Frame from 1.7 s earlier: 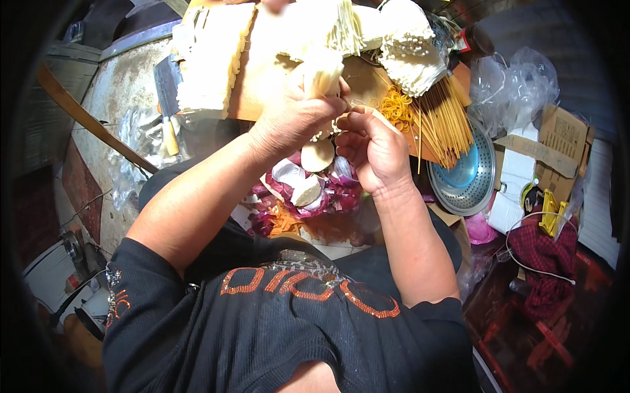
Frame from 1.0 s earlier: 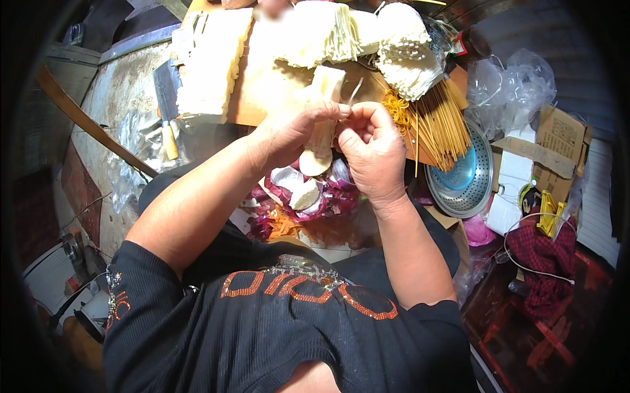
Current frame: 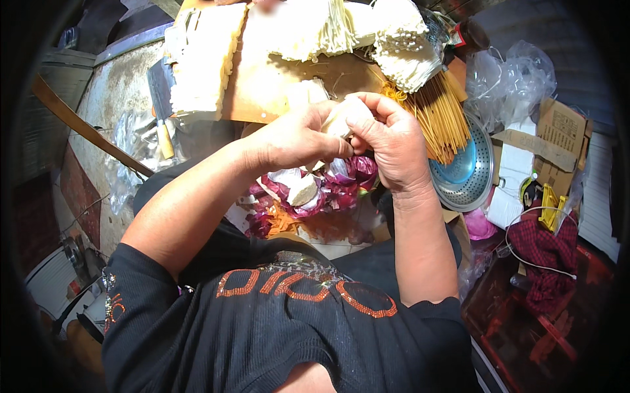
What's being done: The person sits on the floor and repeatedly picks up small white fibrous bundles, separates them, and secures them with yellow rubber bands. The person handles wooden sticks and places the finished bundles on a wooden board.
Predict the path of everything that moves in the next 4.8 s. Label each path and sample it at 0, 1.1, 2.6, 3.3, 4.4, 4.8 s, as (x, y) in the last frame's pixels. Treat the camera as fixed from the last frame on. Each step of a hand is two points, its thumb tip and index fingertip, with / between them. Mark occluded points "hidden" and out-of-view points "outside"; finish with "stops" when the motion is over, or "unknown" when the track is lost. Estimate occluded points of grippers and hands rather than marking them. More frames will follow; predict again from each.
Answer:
small white enoki mushroom bundle: (335, 126) (328, 143) (318, 82) (325, 85) (331, 93) (321, 87)
yellow rubber band: hidden hidden hidden (378, 114) (352, 117) (352, 109)
left hand: (353, 139)/(358, 138) (351, 140)/(359, 149) (337, 92)/(326, 108) (347, 99)/(335, 112) (350, 110)/(347, 109) (340, 102)/(337, 102)
right hand: (353, 111)/(348, 103) (350, 128)/(345, 109) (392, 110)/(390, 107) (382, 119)/(384, 117) (361, 113)/(358, 116) (360, 111)/(357, 114)

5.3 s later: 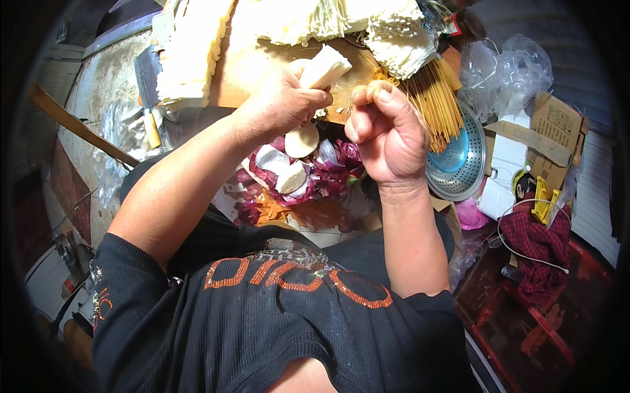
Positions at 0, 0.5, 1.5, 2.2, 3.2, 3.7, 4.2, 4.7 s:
small white enoki mushroom bundle: (317, 79) (316, 82) (336, 122) outside hidden hidden hidden hidden
yellow rubber band: (358, 91) (347, 82) hidden hidden hidden hidden hidden hidden
left hand: (332, 95)/(330, 88) (336, 104)/(333, 102) (328, 146)/(336, 97) (200, 11)/outside (205, 41)/(199, 14) (210, 154)/(219, 129) (184, 121)/(190, 102) (203, 111)/(208, 94)
right hand: (381, 90)/(365, 95) (356, 92)/(350, 72) (323, 137)/(324, 116) (299, 152)/(296, 134) (296, 178)/(288, 162) (297, 215)/(283, 206) (303, 217)/(299, 204) (302, 217)/(299, 204)

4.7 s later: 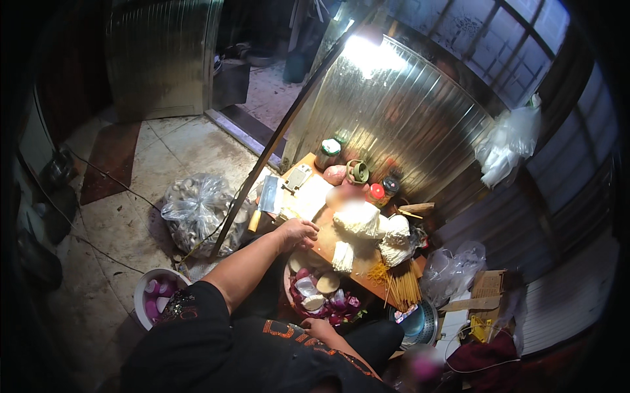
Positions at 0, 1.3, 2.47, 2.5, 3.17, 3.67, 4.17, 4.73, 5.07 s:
wide white enoki mushroom clump: (343, 256) (343, 256) (343, 256) (343, 256) (341, 259) (355, 252) (356, 252) (349, 245) (340, 238)
left hand: (316, 234)/(317, 230) (300, 222)/(308, 221) (339, 238)/(339, 235) (340, 240)/(339, 236) (343, 259)/(335, 254) (357, 252)/(355, 245) (357, 253)/(359, 246) (353, 246)/(357, 243) (337, 240)/(337, 233)
right hand: (304, 332)/(303, 325) (305, 337)/(304, 331) (327, 310)/(326, 305) (332, 305)/(331, 300) (342, 265)/(343, 266) (358, 258)/(361, 259) (362, 258)/(366, 258) (361, 258)/(363, 259) (364, 266)/(370, 264)

